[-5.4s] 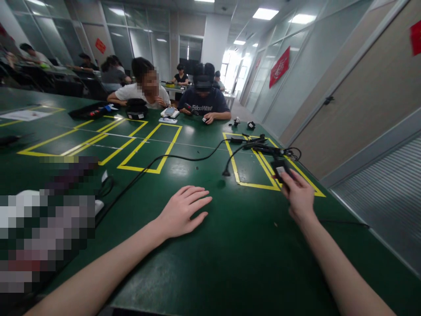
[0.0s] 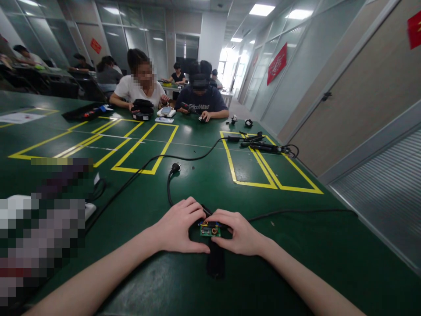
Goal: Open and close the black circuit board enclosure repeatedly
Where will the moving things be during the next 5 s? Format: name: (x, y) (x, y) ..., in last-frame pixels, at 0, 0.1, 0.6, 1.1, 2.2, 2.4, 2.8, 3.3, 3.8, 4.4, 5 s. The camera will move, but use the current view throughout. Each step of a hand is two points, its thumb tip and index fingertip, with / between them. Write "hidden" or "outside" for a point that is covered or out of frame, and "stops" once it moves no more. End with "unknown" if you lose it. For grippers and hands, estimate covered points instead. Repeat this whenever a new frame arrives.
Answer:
green circuit board with power cord: (210, 230) (210, 229) (211, 230) (207, 225) (206, 221) (205, 220) (205, 218) (203, 214) (207, 224) (206, 219) (206, 218)
black enclosure base: (216, 262) (216, 262) (215, 262) (207, 245) (203, 238) (203, 238) (205, 233) (206, 233) (206, 233) (206, 225) (206, 225)
left hand: (208, 256)/(205, 224) (210, 258)/(209, 220) (211, 261)/(211, 216) (198, 239)/(205, 222) (197, 222)/(200, 212) (190, 221)/(193, 216) (192, 219)/(198, 214) (189, 214)/(191, 214) (191, 223)/(189, 224) (191, 219)/(194, 220) (193, 216)/(190, 223)
right hand: (213, 238)/(204, 226) (213, 238)/(204, 225) (214, 240)/(205, 227) (212, 232)/(205, 219) (212, 230)/(204, 219) (215, 230)/(204, 216) (209, 225)/(203, 211) (223, 216)/(226, 218) (223, 219)/(226, 226) (225, 217)/(218, 217) (221, 219)/(215, 219)

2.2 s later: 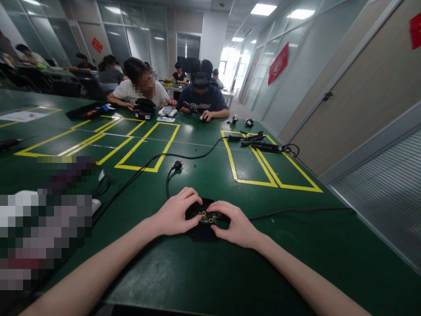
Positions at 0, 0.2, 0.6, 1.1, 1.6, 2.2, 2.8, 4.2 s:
black enclosure base: (205, 234) (205, 234) (207, 229) (208, 229) (208, 229) (208, 222) stops
left hand: (198, 218)/(201, 209) (192, 217)/(195, 212) (194, 216)/(199, 211) (191, 211)/(193, 211) (193, 219)/(192, 221) (193, 215)/(196, 216) (195, 213)/(192, 220) (195, 200)/(195, 201)
right hand: (214, 226)/(206, 215) (216, 227)/(206, 213) (210, 222)/(205, 209) (225, 213)/(227, 215) (225, 215)/(227, 223) (226, 214)/(219, 214) (223, 216)/(217, 216) (217, 204)/(215, 198)

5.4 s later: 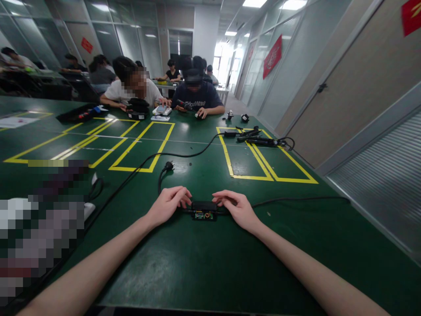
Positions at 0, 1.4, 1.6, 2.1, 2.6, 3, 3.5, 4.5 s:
black enclosure lid: (204, 205) (205, 209) (205, 210) (204, 213) (200, 211) (203, 211) (202, 211) (207, 215)
left hand: (188, 189)/(191, 199) (203, 216)/(206, 209) (200, 217)/(204, 211) (206, 217)/(204, 211) (205, 219)/(203, 211) (204, 221)/(201, 213) (207, 221)/(207, 211) (205, 220)/(210, 206)
right hand: (221, 201)/(211, 198) (208, 217)/(204, 209) (210, 217)/(207, 210) (209, 222)/(204, 217) (211, 217)/(204, 218) (208, 221)/(203, 210) (208, 215)/(205, 210) (208, 225)/(206, 215)

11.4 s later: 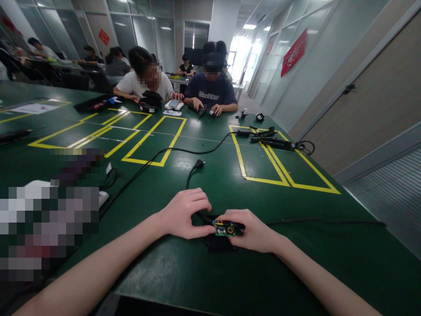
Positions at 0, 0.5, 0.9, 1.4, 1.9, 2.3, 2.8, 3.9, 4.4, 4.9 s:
green circuit board with power cord: (224, 228) (226, 217) (220, 214) (217, 210) (215, 204) (214, 203) (214, 205) (213, 199) (215, 214) (213, 205)
black enclosure lid: (212, 219) (217, 206) (217, 191) stops
black enclosure base: (222, 244) (225, 236) (219, 235) (219, 230) (216, 218) (216, 219) (216, 219) (215, 217) (215, 217) (214, 211)
left hand: (217, 228)/(207, 218) (213, 233)/(211, 205) (207, 211)/(210, 198) (203, 209)/(210, 202) (201, 206)/(211, 198) (198, 203)/(207, 195) (206, 209)/(202, 186) (200, 196)/(197, 195) (198, 207)/(189, 209) (198, 202)/(193, 204)
right hand: (226, 235)/(215, 227) (226, 223)/(219, 215) (223, 219)/(216, 204) (220, 223)/(214, 202) (216, 209)/(217, 202) (226, 214)/(220, 198) (225, 218)/(218, 196) (233, 202)/(233, 205) (235, 214)/(238, 217) (232, 209)/(223, 203)

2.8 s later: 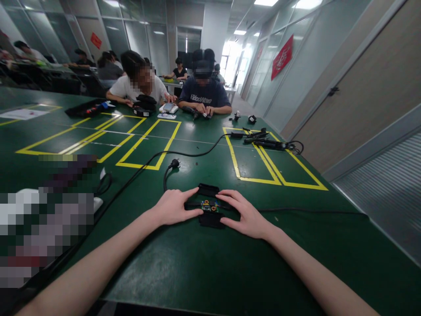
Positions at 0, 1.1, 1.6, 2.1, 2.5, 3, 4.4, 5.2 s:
green circuit board with power cord: (210, 206) (209, 201) (211, 215) (209, 207) (209, 206) (210, 206) (211, 212) (211, 212)
black enclosure lid: (209, 190) (209, 190) (209, 190) (209, 190) (209, 190) (209, 190) (213, 196) (216, 197)
black enclosure base: (212, 220) (211, 219) (211, 219) (210, 212) (209, 212) (210, 211) (211, 217) (211, 217)
left hand: (203, 211)/(198, 188) (196, 198)/(194, 197) (195, 209)/(185, 211) (194, 205)/(190, 206) (194, 204)/(197, 204) (196, 204)/(201, 206) (202, 217)/(209, 202) (203, 216)/(211, 186)
right hand: (221, 219)/(214, 197) (228, 203)/(229, 206) (230, 215)/(234, 217) (228, 209)/(219, 204) (228, 207)/(219, 206) (225, 208)/(220, 210) (221, 201)/(219, 202) (222, 201)/(220, 194)

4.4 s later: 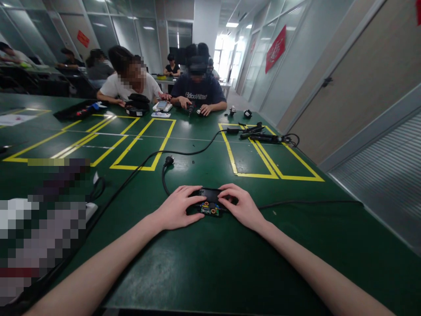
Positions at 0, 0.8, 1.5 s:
left hand: (201, 216)/(207, 200) (202, 215)/(209, 184) (202, 215)/(208, 187)

